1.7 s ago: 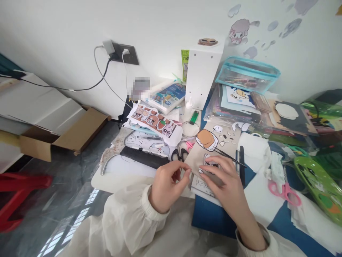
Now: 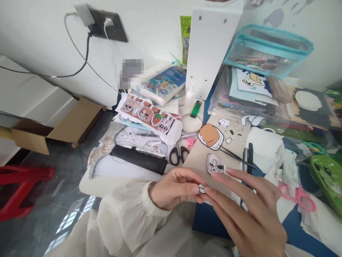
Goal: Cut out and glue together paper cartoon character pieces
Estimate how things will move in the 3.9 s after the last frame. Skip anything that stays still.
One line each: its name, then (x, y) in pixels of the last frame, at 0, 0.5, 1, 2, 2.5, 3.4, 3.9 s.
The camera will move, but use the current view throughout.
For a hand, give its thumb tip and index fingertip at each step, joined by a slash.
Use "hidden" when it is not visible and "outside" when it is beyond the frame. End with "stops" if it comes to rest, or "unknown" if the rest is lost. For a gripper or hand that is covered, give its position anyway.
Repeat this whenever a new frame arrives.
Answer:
small white paper cutout with black outline: (202, 188) (205, 195) (207, 203) (207, 209) (212, 203) (203, 183) (204, 174)
left hand: (200, 189)/(202, 185) (205, 196)/(204, 192) (205, 202)/(210, 193) (205, 207)/(207, 203) (213, 203)/(215, 201) (202, 183)/(201, 176) (180, 184)/(181, 178)
right hand: (216, 192)/(208, 190) (223, 201)/(222, 197) (214, 207)/(210, 198) (213, 211)/(211, 218) (251, 182)/(247, 189) (225, 198)/(220, 187) (209, 179)/(203, 173)

